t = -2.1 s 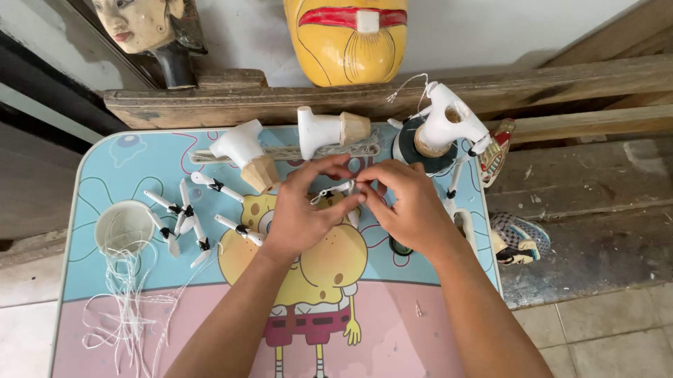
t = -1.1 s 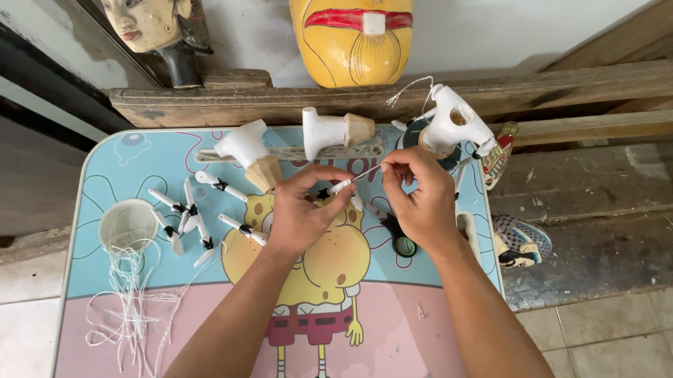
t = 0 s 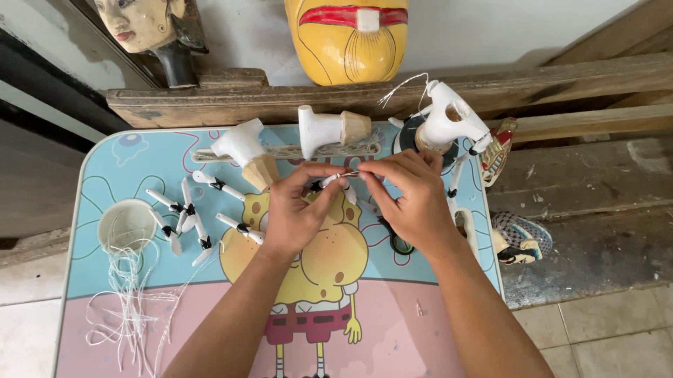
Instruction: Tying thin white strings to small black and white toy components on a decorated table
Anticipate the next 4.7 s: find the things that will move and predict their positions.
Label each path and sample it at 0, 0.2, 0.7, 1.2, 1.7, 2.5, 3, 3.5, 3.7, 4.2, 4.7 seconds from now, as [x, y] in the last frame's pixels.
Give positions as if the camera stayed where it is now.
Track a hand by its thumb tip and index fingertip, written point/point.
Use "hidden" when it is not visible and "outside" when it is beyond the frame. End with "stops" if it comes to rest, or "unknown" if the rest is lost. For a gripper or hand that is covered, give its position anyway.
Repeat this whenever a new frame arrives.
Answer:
white puppet arm with black joint: [350, 194] [351, 195] [352, 196] [351, 198] [351, 199] [344, 199] [344, 199] [331, 218] [333, 215] hidden hidden
right hand: [367, 171]/[356, 166] [370, 168]/[359, 166] [360, 176]/[359, 149] [371, 169]/[372, 147] [374, 164]/[379, 148] [361, 177]/[357, 184] [361, 177]/[348, 169] [362, 178]/[350, 173] [367, 178]/[355, 175] [373, 174]/[364, 170] [410, 217]/[406, 209]

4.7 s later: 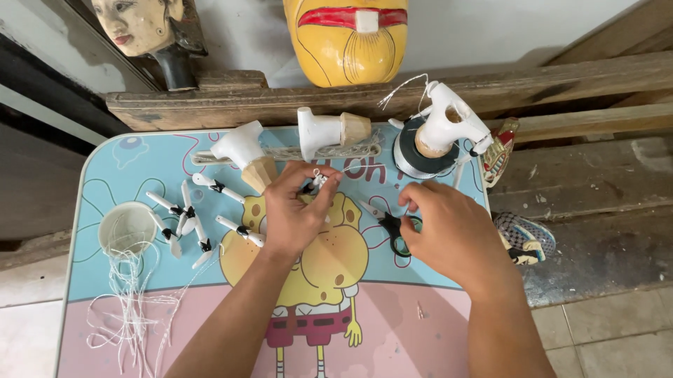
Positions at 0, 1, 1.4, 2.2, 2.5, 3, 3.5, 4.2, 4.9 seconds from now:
white puppet arm with black joint and string: [314, 184] [325, 188] [351, 192] [356, 213] [341, 209] [343, 214] [352, 205] [352, 206] [344, 210]
left hand: [336, 175]/[336, 174] [347, 184]/[344, 184] [339, 187]/[344, 184] [351, 202]/[350, 201] [345, 192]/[346, 196] [342, 186]/[342, 185] [347, 192]/[348, 192] [340, 184]/[345, 180] [329, 180]/[329, 178]
right hand: [411, 219]/[407, 211] [352, 185]/[347, 179] [361, 174]/[357, 174] [351, 188]/[347, 189] [355, 186]/[346, 181] [349, 193]/[348, 185] [349, 191]/[344, 184] [358, 179]/[355, 177] [359, 178]/[355, 174]

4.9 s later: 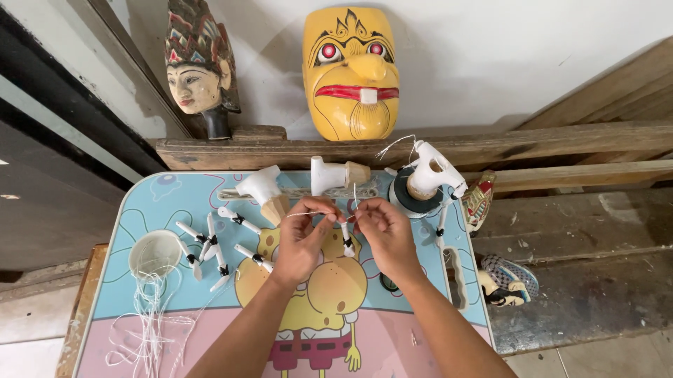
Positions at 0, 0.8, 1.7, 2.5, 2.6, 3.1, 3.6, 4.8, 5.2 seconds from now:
white puppet arm with black joint: hidden hidden hidden hidden hidden hidden [365, 242] [364, 237] [358, 224]
left hand: [336, 214]/[336, 212] [349, 223]/[345, 219] [346, 217]/[344, 212] [343, 222]/[339, 214] [344, 221]/[339, 213] [348, 217]/[336, 214] stops
right hand: [360, 215]/[357, 212] [348, 223]/[350, 218] [348, 216]/[359, 200] [359, 223]/[352, 207] [357, 222]/[349, 213] [355, 219]/[356, 211] [355, 223]/[356, 197] [377, 211]/[370, 199] [359, 211]/[353, 207]

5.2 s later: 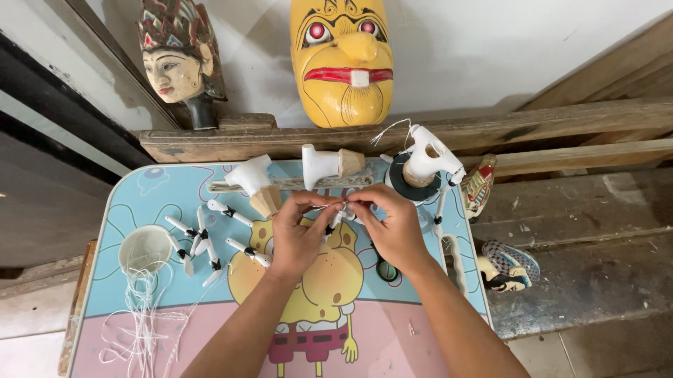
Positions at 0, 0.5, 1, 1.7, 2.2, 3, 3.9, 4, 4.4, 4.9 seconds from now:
left hand: [340, 207]/[327, 205] [332, 204]/[320, 205] [315, 199]/[291, 201] [335, 206]/[294, 166] [347, 220]/[315, 173] [338, 207]/[313, 176] [340, 213]/[315, 195] stops
right hand: [352, 201]/[346, 197] [368, 190]/[364, 187] [354, 196]/[351, 194] [354, 198]/[350, 195] [351, 204]/[345, 204] [342, 207]/[343, 204] [360, 217]/[346, 195] [350, 218]/[341, 196] [341, 223]/[340, 208] [343, 222]/[344, 204]

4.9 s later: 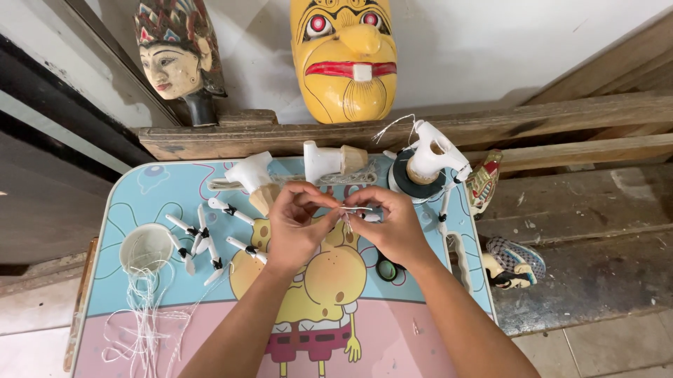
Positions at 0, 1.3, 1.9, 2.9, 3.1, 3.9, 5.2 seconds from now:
white puppet arm with black joint and string: hidden [357, 221] [358, 226] [354, 222] [353, 220] [345, 200] [328, 212]
white puppet arm with black joint: [365, 216] hidden hidden hidden hidden [369, 217] [354, 238]
left hand: [343, 213]/[318, 196] [345, 208]/[327, 208] [347, 209]/[331, 210] [344, 206]/[328, 208] [344, 206]/[328, 206] [332, 201]/[306, 204] [316, 207]/[324, 202]
right hand: [345, 220]/[346, 202] [349, 207]/[349, 191] [359, 203]/[351, 192] [353, 212]/[350, 200] [354, 205]/[350, 197] [364, 194]/[359, 192] [345, 212]/[343, 205]

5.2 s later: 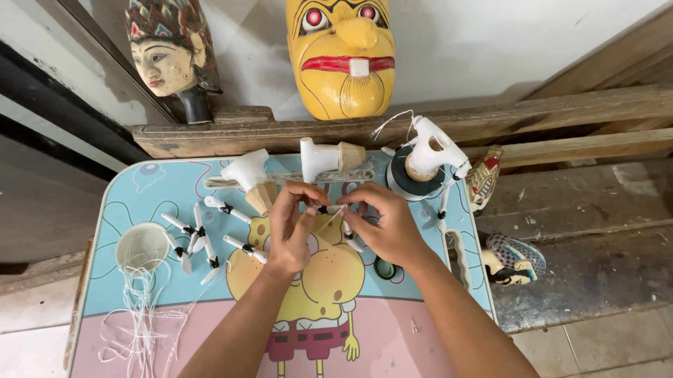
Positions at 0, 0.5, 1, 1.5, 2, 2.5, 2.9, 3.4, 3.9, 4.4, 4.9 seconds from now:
white puppet arm with black joint: [226, 208] [226, 208] [226, 208] [226, 208] [226, 208] [231, 208] [238, 218] [240, 222] [308, 239] [332, 241] [337, 246]
white puppet arm with black joint: [247, 248] [247, 248] [247, 248] [247, 248] [247, 248] [247, 248] [249, 251] [249, 255] [313, 267] [322, 269] [316, 242]
left hand: [311, 205]/[320, 200] [317, 206]/[325, 205] [336, 234]/[351, 240] [206, 204]/[191, 195] [200, 208]/[193, 203] [232, 214]/[221, 207] [234, 215]/[225, 209] [242, 222]/[236, 213] [313, 253]/[316, 239] [330, 257]/[342, 241] [325, 251]/[343, 231]
right hand: [342, 210]/[340, 203] [342, 211]/[340, 199] [342, 211]/[342, 199] [341, 213]/[339, 199] [341, 212]/[340, 201] [343, 210]/[341, 200] [342, 211]/[340, 201] [343, 211]/[340, 201] [342, 210]/[340, 200] [368, 195]/[349, 185] [369, 210]/[355, 197]

